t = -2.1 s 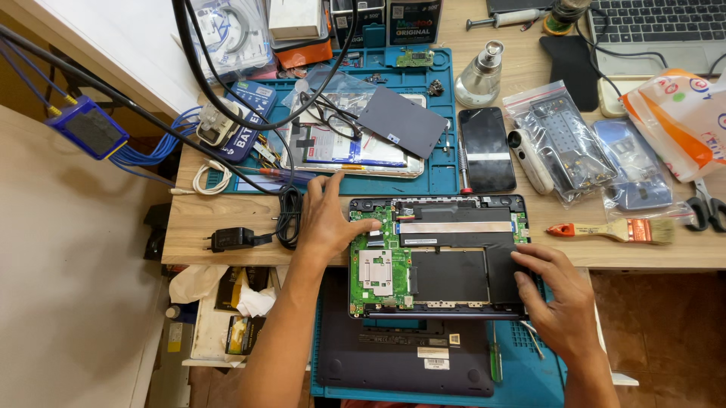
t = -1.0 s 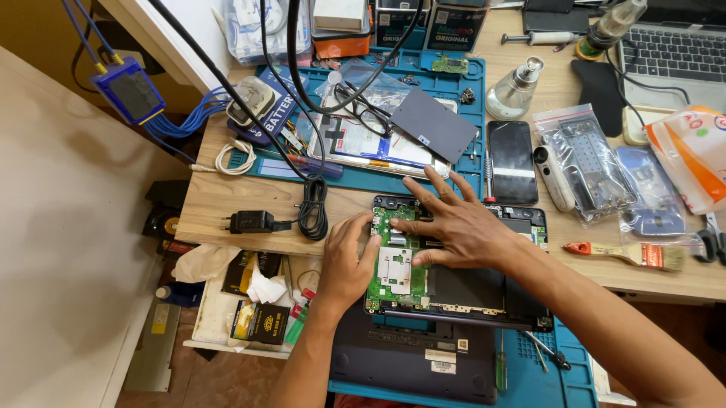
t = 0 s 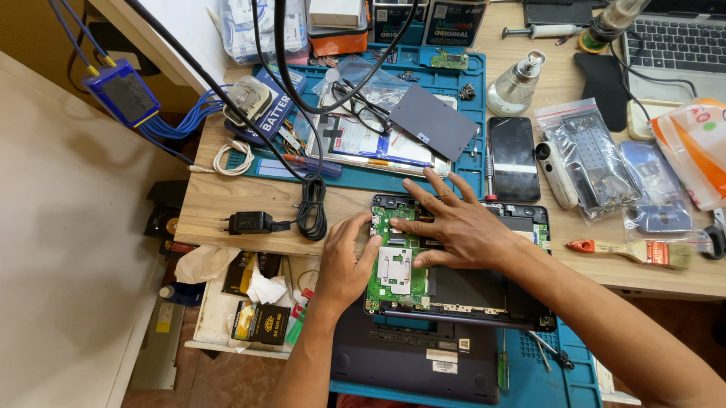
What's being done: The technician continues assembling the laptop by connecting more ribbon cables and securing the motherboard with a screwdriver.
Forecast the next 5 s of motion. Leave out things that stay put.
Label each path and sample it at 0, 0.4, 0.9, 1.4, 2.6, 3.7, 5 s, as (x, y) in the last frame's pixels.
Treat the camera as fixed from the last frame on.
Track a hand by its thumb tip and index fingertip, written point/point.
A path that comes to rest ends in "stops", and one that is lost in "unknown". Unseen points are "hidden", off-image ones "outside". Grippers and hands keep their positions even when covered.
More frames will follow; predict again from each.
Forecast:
left hand: (378, 237)/(373, 216) (380, 238)/(373, 217) (380, 239)/(373, 216) (380, 238)/(372, 217) (419, 252)/(403, 224) (424, 264)/(392, 194) (426, 252)/(405, 199)
right hand: (411, 270)/(391, 225) (410, 269)/(391, 224) (410, 268)/(391, 224) (410, 270)/(390, 224) (429, 219)/(430, 217) (429, 217)/(433, 219) (428, 219)/(427, 220)

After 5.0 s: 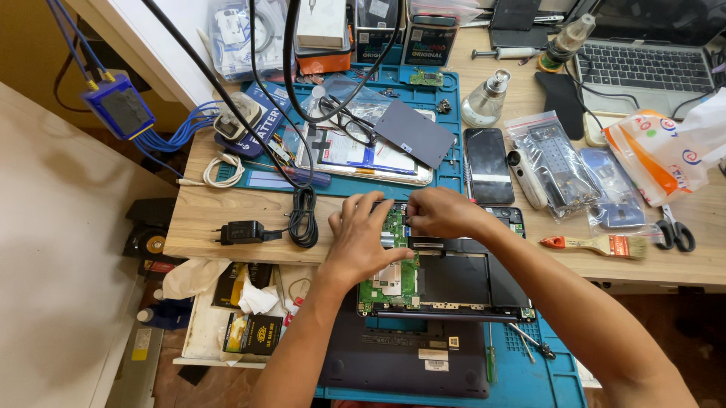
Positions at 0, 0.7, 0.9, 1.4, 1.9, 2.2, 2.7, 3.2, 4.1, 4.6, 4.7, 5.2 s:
left hand: (415, 254)/(393, 205) (414, 242)/(400, 213) (413, 242)/(398, 213) (413, 242)/(400, 212) (364, 213)/(385, 190) (375, 214)/(386, 193) (395, 229)/(370, 180) (395, 228)/(368, 173) (373, 221)/(359, 194) (370, 280)/(365, 282) (368, 276)/(365, 293) (377, 279)/(379, 277)
right hand: (415, 222)/(414, 224) (415, 222)/(412, 220) (411, 220)/(411, 220) (412, 221)/(409, 223) (403, 219)/(409, 221) (417, 224)/(413, 209) (432, 213)/(430, 190) (487, 267)/(483, 244) (413, 318)/(416, 273) (406, 316)/(410, 275) (404, 320)/(410, 275) (401, 334)/(410, 278)

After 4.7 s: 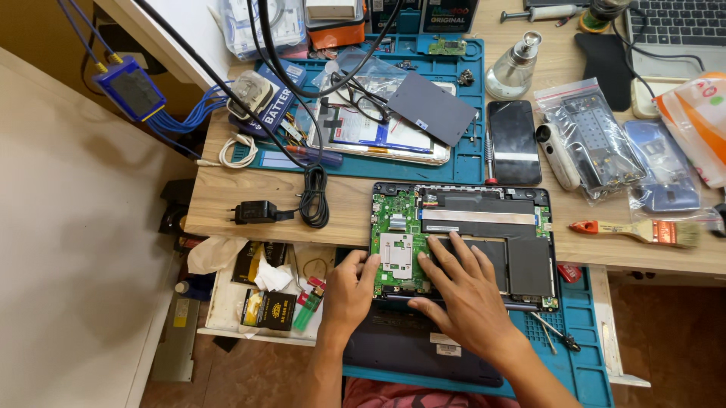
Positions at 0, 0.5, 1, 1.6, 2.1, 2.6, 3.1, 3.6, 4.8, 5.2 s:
left hand: (376, 257)/(374, 273) (384, 259)/(389, 258) (380, 258)/(375, 244) (376, 257)/(386, 254) (368, 257)/(382, 257) (433, 243)/(415, 201) (429, 231)/(415, 206) (408, 224)/(406, 207) (412, 232)/(408, 206) (381, 245)/(371, 216)
right hand: (412, 301)/(419, 257) (408, 315)/(418, 260) (522, 308)/(545, 281) (518, 310)/(551, 274) (520, 309)/(555, 271) (459, 307)/(483, 255) (428, 277)/(431, 239) (408, 187)/(409, 186) (429, 277)/(416, 248) (512, 285)/(523, 253)

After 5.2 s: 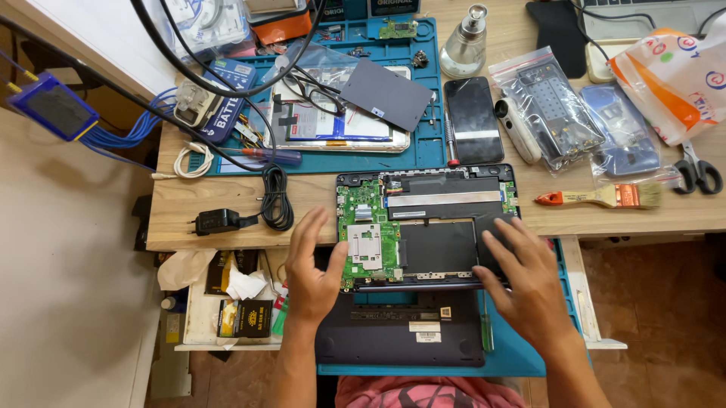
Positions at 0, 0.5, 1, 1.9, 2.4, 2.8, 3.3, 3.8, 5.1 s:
left hand: (341, 243)/(330, 214) (357, 262)/(359, 259) (340, 269)/(355, 258) (367, 292)/(366, 282) (369, 289)/(365, 281) (371, 291)/(374, 289) (370, 292)/(372, 289) (369, 285)/(374, 282) (368, 283)/(349, 257)
right hand: (479, 268)/(486, 234) (491, 278)/(498, 247) (388, 282)/(384, 260) (384, 294)/(379, 291) (381, 284)/(376, 283) (380, 275)/(385, 273) (377, 271)/(386, 275) (375, 287)/(374, 291) (375, 284)/(374, 287)

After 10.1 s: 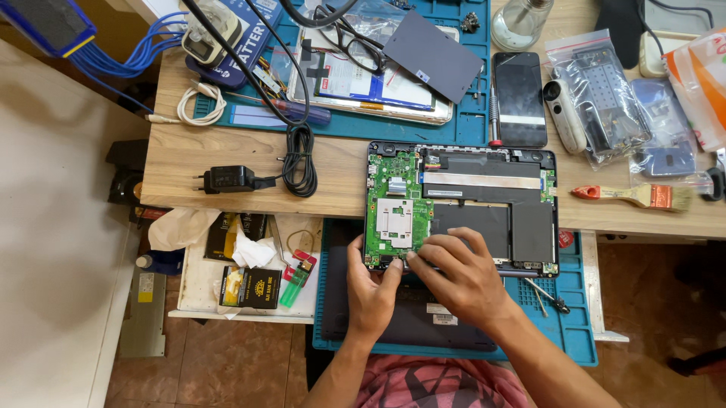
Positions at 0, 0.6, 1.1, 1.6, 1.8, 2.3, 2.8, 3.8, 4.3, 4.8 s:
left hand: (397, 260)/(377, 234) (396, 259)/(377, 234) (396, 260)/(377, 234) (384, 266)/(378, 235) (384, 267)/(378, 236) (395, 261)/(378, 234) stops

